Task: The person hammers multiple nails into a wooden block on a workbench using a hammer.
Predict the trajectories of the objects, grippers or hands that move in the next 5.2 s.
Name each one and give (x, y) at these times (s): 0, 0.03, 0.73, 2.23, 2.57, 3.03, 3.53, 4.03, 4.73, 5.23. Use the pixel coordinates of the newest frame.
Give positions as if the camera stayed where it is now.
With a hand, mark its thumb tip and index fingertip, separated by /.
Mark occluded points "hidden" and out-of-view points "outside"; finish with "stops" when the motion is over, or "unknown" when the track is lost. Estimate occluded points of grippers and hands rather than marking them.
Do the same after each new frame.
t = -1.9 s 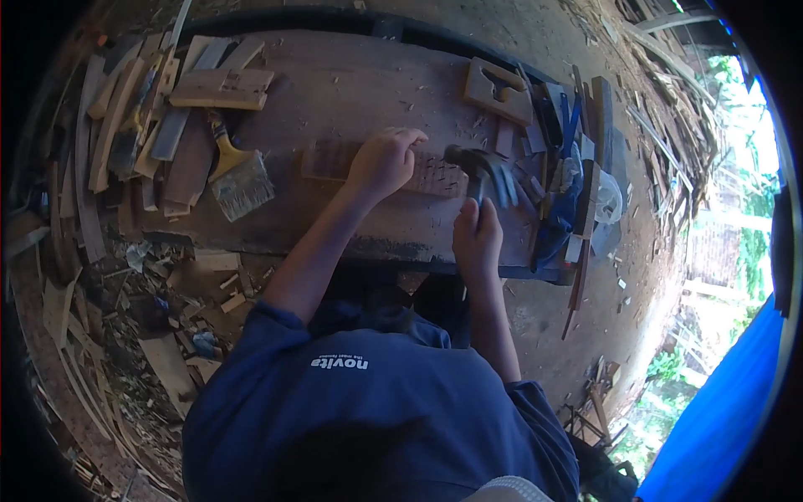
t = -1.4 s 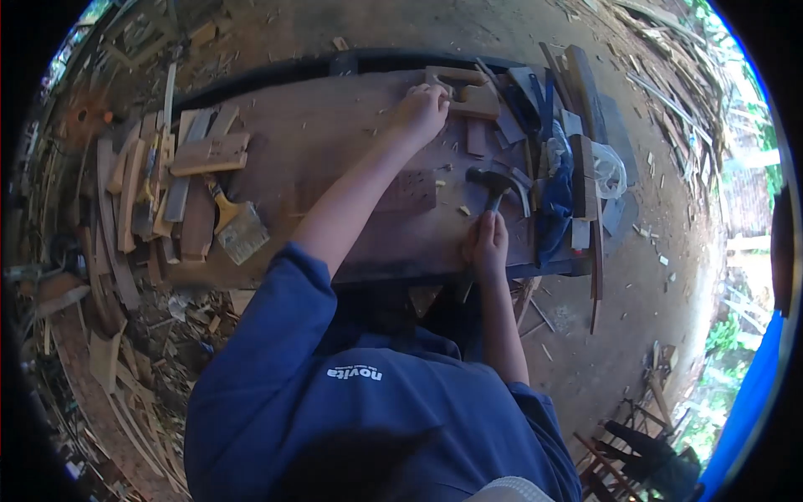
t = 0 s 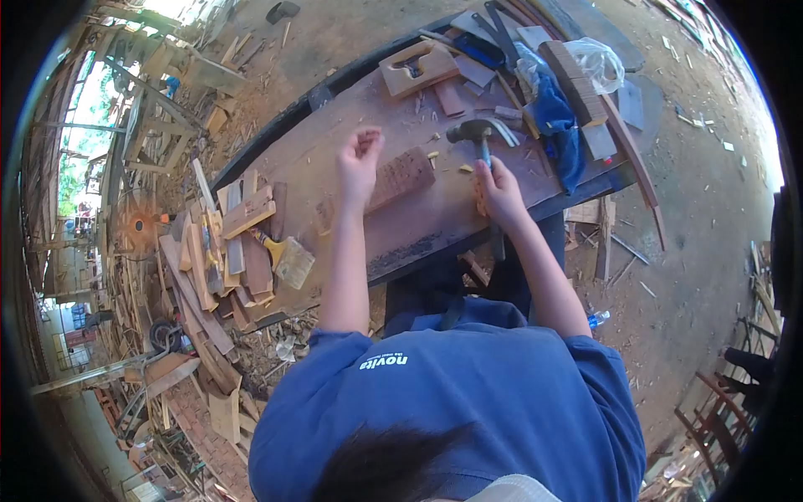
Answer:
claw hammer: (482, 137) (481, 136) (479, 138) (441, 158) (404, 166) (429, 152) (408, 166) (406, 167) (398, 169) (400, 160)
small nail: (369, 138) (368, 147) (393, 172) (399, 174) (397, 179) (395, 174) (394, 178) (394, 178) hidden hidden
left hand: (380, 135)/(379, 130) (378, 146)/(376, 142) (396, 175)/(394, 173) (399, 177)/(395, 179) (397, 180)/(391, 182) (396, 179)/(391, 180) (394, 182)/(388, 181) (394, 182)/(389, 183) (406, 195)/(388, 180) (406, 195)/(388, 182)
right hand: (477, 162)/(475, 171) (477, 162)/(475, 171) (476, 162)/(475, 172) (443, 185)/(456, 192) (412, 189)/(428, 192) (435, 184)/(446, 190) (415, 193)/(428, 196) (416, 194)/(432, 199) (409, 193)/(426, 194) (409, 190)/(426, 194)

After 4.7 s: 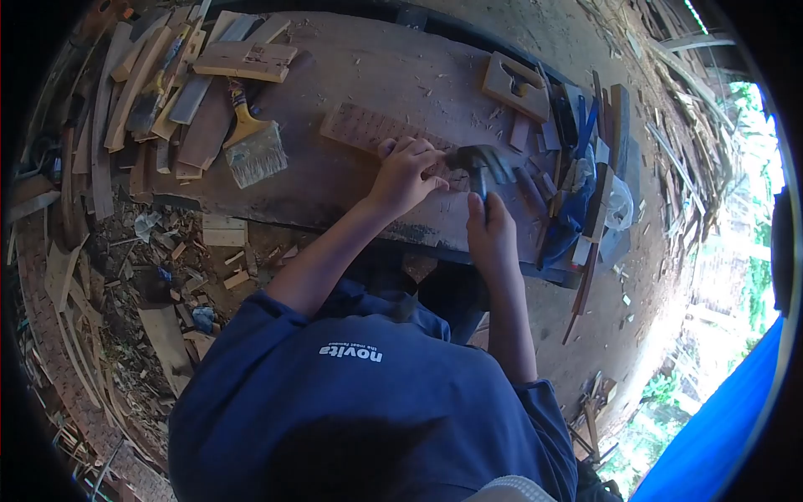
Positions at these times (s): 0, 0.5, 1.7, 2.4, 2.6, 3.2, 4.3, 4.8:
claw hammer: (478, 166) (489, 162) (477, 163) (545, 195) (540, 195) stops
right hand: (475, 196)/(479, 205) (478, 194)/(479, 206) (471, 191)/(479, 202) (533, 213)/(517, 220) (529, 215)/(515, 222) (525, 213)/(512, 222) stops

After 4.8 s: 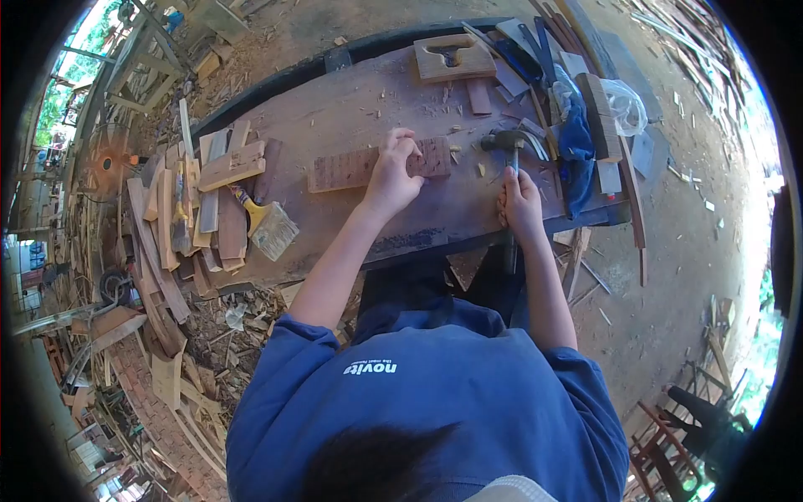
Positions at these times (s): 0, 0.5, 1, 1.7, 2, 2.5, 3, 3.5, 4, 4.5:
small nail: hidden hidden hidden hidden hidden hidden hidden hidden (435, 69) (410, 100)
left hand: (423, 177)/(415, 157) (420, 178)/(417, 152) (437, 147)/(426, 121) (442, 96)/(427, 88) (462, 85)/(423, 71) (454, 57)/(437, 52) (455, 53)/(448, 45) (454, 57)/(447, 48) (433, 70)/(433, 68) (406, 99)/(406, 98)

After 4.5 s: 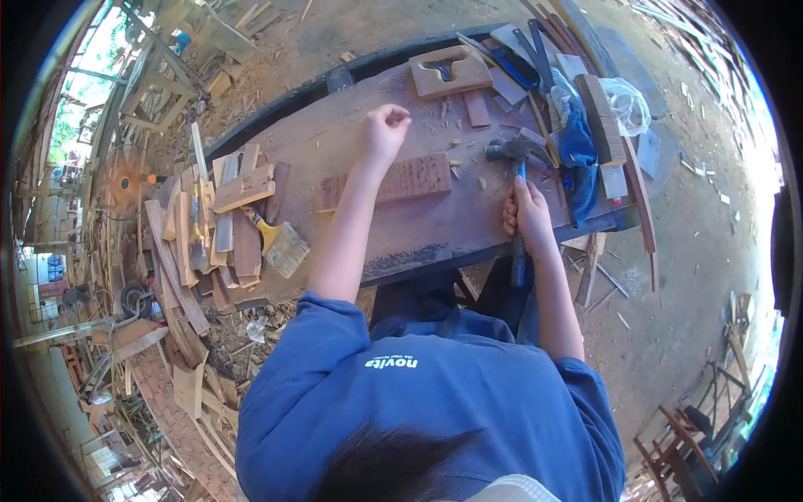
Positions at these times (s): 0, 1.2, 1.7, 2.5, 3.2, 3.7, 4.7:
claw hammer: (518, 156) (520, 157) (517, 158) (511, 154) (431, 179) (428, 178) (432, 171)
small nail: (408, 118) (395, 125) (415, 183) (415, 188) (415, 188) (414, 188) hidden
left hand: (404, 117)/(404, 116) (396, 130)/(408, 125) (416, 183)/(413, 183) (418, 188)/(416, 187) (415, 189)/(410, 187) (414, 191)/(410, 188) (422, 196)/(397, 187)
right hand: (519, 177)/(513, 194) (519, 178)/(514, 195) (517, 179)/(512, 195) (508, 177)/(506, 192) (434, 209)/(449, 215) stops

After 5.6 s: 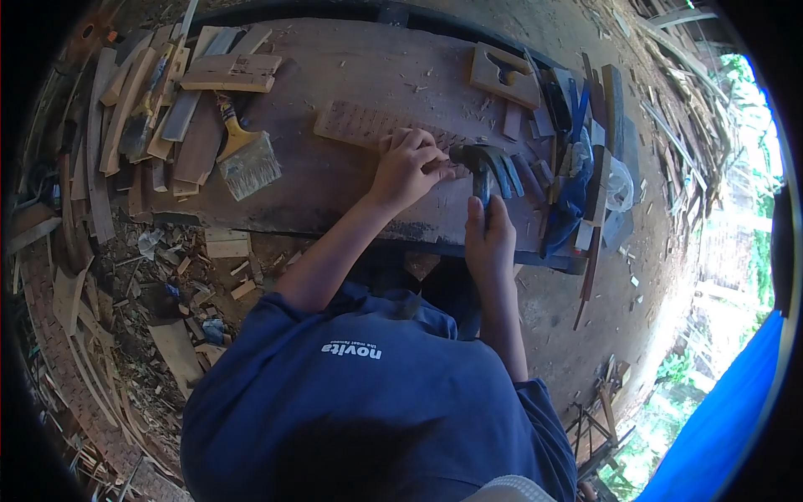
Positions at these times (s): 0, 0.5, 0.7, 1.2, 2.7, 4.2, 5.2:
claw hammer: (482, 168) (471, 168) (494, 159) (491, 166) (486, 165) (493, 163) (516, 187)
left hand: (447, 172)/(442, 162) (442, 171)/(438, 160) (443, 173)/(438, 162) (444, 174)/(443, 157) (444, 172)/(441, 158) (446, 174)/(444, 160) (507, 98)/(501, 93)
right hand: (473, 200)/(475, 213) (466, 196)/(469, 207) (480, 193)/(481, 205) (477, 196)/(476, 206) (476, 193)/(483, 200) (482, 191)/(489, 197) (506, 207)/(493, 213)

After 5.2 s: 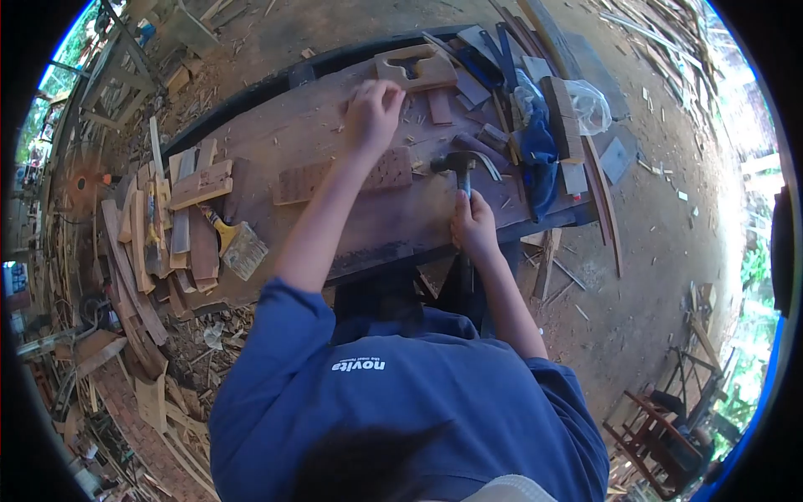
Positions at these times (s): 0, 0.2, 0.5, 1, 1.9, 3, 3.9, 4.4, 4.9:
claw hammer: (462, 168) (465, 170) (464, 167) (464, 169) (466, 170) (469, 171) (436, 171) (378, 172) (375, 167)
small nail: hidden hidden hidden hidden (402, 58) (358, 144) (371, 176) stops
left hand: (400, 95)/(394, 93) (409, 68)/(405, 66) (405, 72)/(403, 71) (385, 83)/(377, 79) (402, 56)/(397, 56) (358, 173)/(353, 167) (372, 177)/(354, 173) (369, 177)/(349, 174) (367, 179)/(348, 174)
right hand: (459, 192)/(453, 203) (460, 193)/(457, 200) (460, 191)/(453, 201) (457, 191)/(453, 198) (461, 193)/(455, 203) (465, 191)/(461, 207) (433, 200)/(438, 211) (380, 199)/(399, 202) (375, 199)/(393, 197)

